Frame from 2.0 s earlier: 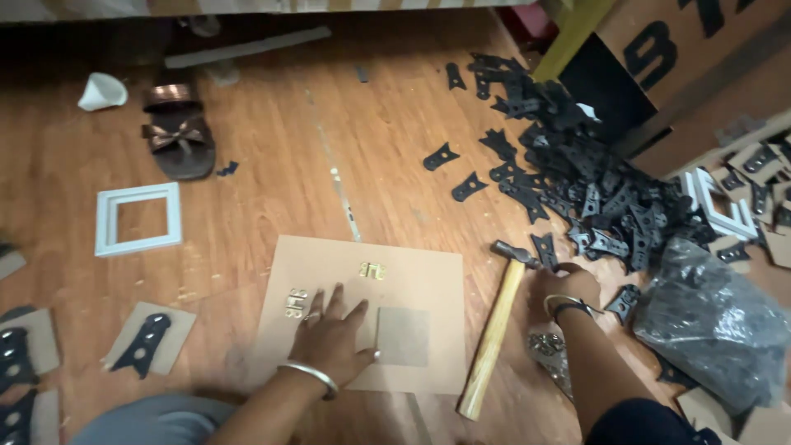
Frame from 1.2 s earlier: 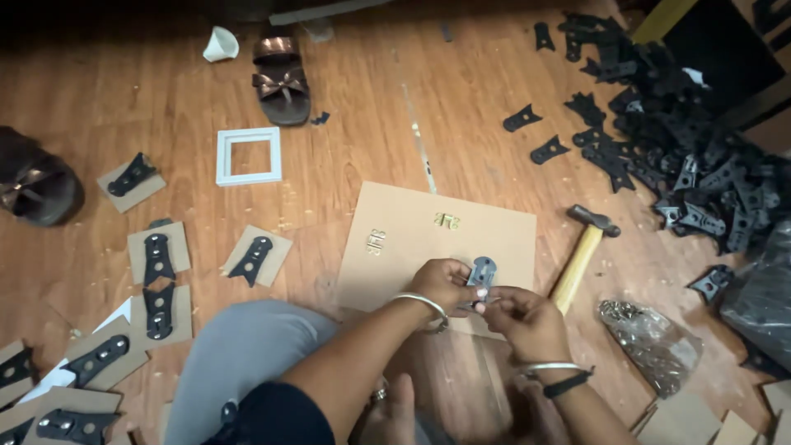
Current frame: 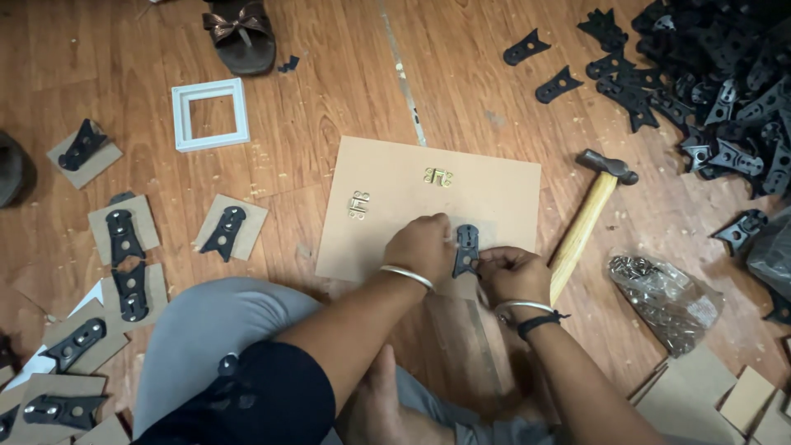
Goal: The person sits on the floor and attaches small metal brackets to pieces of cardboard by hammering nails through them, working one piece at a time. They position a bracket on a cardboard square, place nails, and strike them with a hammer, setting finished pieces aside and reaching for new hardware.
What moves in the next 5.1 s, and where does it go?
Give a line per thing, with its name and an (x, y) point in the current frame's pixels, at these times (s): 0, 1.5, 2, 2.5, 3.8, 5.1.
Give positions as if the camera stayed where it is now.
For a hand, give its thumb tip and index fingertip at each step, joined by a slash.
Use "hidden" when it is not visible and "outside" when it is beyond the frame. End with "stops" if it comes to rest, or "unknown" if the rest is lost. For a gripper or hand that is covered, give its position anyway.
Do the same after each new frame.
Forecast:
wooden-handled hammer: (578, 235) (578, 235) (578, 235) (578, 235) (578, 235) (618, 243)
left hand: (450, 245)/(442, 238) (467, 261)/(441, 248) (465, 259)/(440, 247) (458, 257)/(440, 242) (465, 253)/(447, 242) (463, 252)/(433, 241)
right hand: (478, 263)/(479, 262) (520, 260)/(519, 256) (614, 220)/(613, 217) (480, 230)/(485, 220) (515, 232)/(532, 238) (608, 272)/(619, 263)

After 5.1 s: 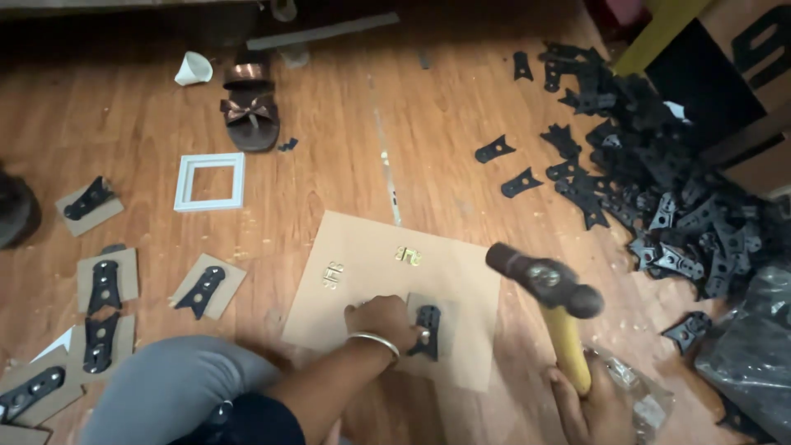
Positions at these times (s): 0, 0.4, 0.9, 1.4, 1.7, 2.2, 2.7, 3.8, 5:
wooden-handled hammer: (564, 334) (529, 307) (527, 307) (527, 307) (527, 307) (527, 307) (527, 307) (539, 302) (558, 285)
black notched bracket: (426, 333) (432, 331) (434, 324) (428, 321) (425, 321) (425, 324) (431, 327) (430, 322) (435, 310)
small cardboard square: (430, 328) (436, 327) (438, 319) (432, 317) (430, 317) (429, 322) (427, 324) (435, 318) (438, 305)
left hand: (424, 331)/(399, 318) (433, 332)/(405, 319) (429, 328)/(406, 313) (423, 327)/(403, 308) (417, 325)/(402, 306) (418, 328)/(401, 312) (413, 331)/(402, 318) (422, 326)/(406, 312) (422, 320)/(407, 304)
right hand: (554, 363)/(565, 353) (538, 336)/(549, 341) outside/(485, 443) (460, 444)/(476, 435) (469, 443)/(488, 441) (464, 411)/(484, 419) (446, 304)/(447, 307) (532, 332)/(540, 324) (550, 331)/(555, 327)

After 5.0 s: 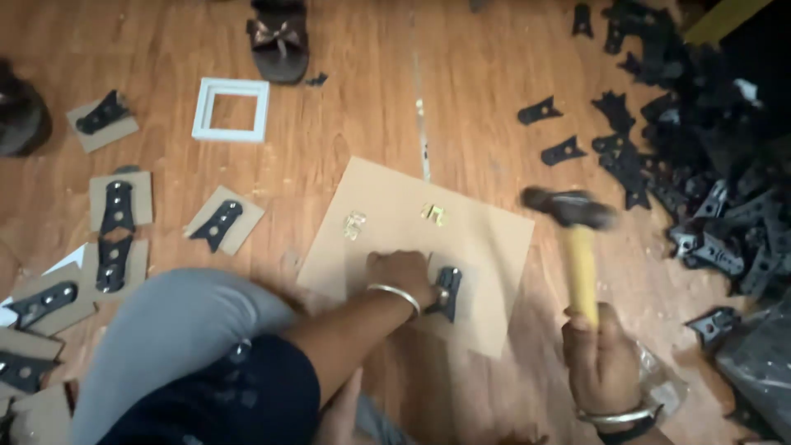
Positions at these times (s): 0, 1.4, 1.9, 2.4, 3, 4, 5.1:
wooden-handled hammer: (581, 284) (493, 303) (503, 306) (483, 319) stops
black notched bracket: (446, 293) (427, 299) (440, 293) (440, 296) (435, 300) (439, 298) (444, 290)
small cardboard square: (450, 288) (433, 297) (444, 291) (443, 292) (438, 297) (438, 293) (445, 287)
left hand: (432, 301)/(418, 282) (423, 302)/(405, 285) (432, 303)/(413, 285) (420, 318)/(412, 290) (426, 321)/(411, 289) (417, 317)/(412, 295) (423, 309)/(413, 290)
right hand: (563, 328)/(566, 324) (507, 338)/(520, 337) (527, 320)/(535, 322) (583, 332)/(590, 333) (507, 287)/(506, 289) (449, 289)/(449, 291) (449, 281)/(477, 278)

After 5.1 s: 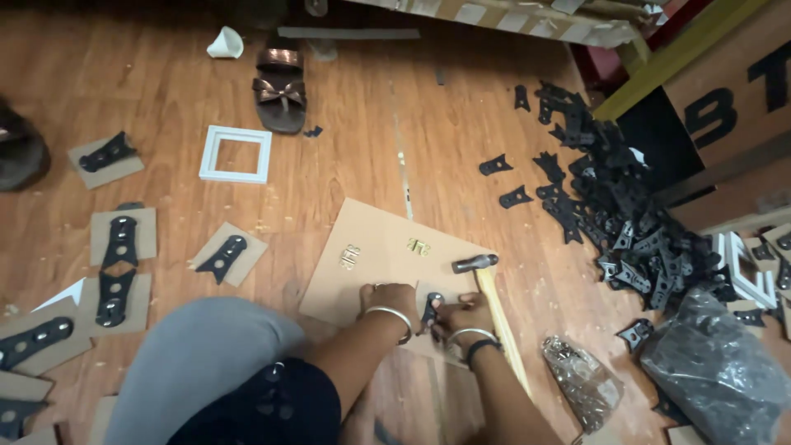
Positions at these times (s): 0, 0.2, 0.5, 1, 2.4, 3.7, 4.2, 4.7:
wooden-handled hammer: (499, 324) (499, 324) (522, 334) (599, 305) (472, 309) (468, 294) (450, 297) (482, 276)
black notched bracket: (431, 310) (435, 310) (436, 314) (426, 298) (423, 278) hidden hidden hidden
small cardboard square: (434, 307) (438, 307) (439, 310) (429, 294) (425, 274) (418, 254) (415, 254) (422, 251)
left hand: (416, 327)/(405, 311) (423, 333)/(405, 311) (431, 334)/(405, 314) (420, 321)/(399, 293) (419, 299)/(375, 232) (423, 283)/(399, 226) stops
right hand: (434, 303)/(458, 299) (473, 303)/(492, 303) (505, 363)/(507, 350) (533, 355)/(532, 336) (474, 348)/(481, 338) (474, 323)/(482, 315) (463, 322)/(478, 309) (472, 308)/(486, 301)

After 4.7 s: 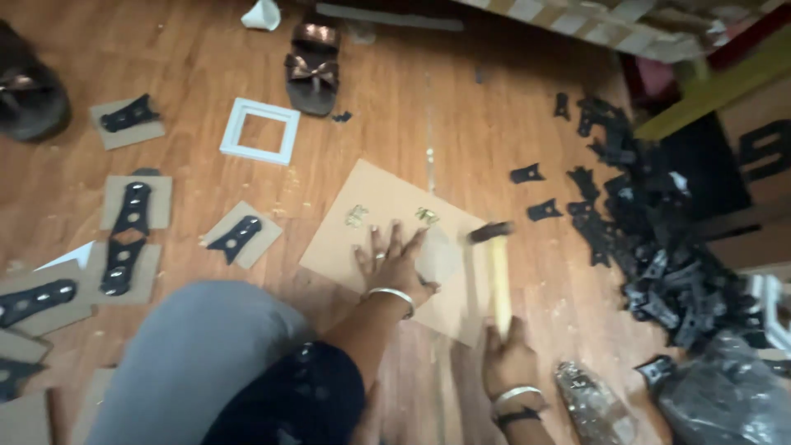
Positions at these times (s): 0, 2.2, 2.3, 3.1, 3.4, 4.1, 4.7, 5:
wooden-handled hammer: (501, 290) (484, 352) stops
large brown board with brass hangers: (402, 252) (402, 252) (402, 252) (390, 253) (385, 266) stops
black notched bracket: (544, 210) (544, 210) (544, 210) (527, 211) (531, 201) (441, 316) (433, 308) (433, 308)
left hand: (437, 288)/(418, 225) (354, 313)/(322, 282) (367, 301)/(332, 265) (402, 293)/(391, 240) (380, 293)/(380, 259) (422, 325)/(434, 274) (423, 309)/(432, 281) (429, 309)/(433, 281)

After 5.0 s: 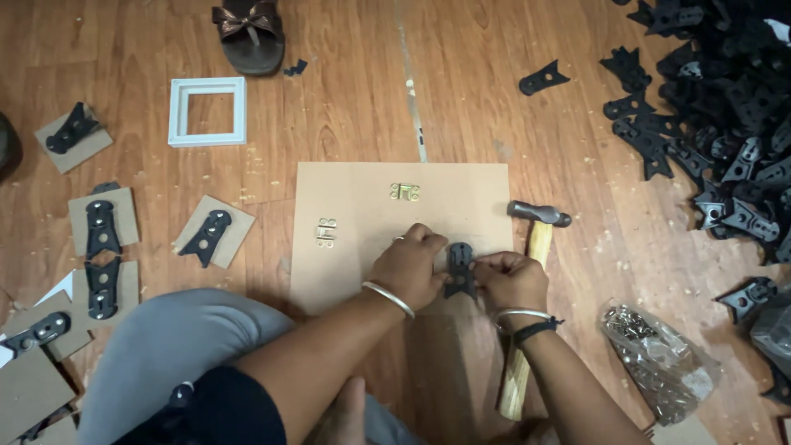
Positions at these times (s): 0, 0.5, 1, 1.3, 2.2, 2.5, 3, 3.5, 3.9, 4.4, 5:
right hand: (477, 265)/(477, 265) (475, 263)/(475, 266) (475, 264)/(476, 267) (474, 264)/(475, 267) (642, 320)/(670, 323) (630, 321)/(659, 327) (625, 325)/(663, 336) (628, 321)/(650, 325) (541, 264)/(550, 257) (507, 249)/(520, 240) (522, 260)/(533, 229)

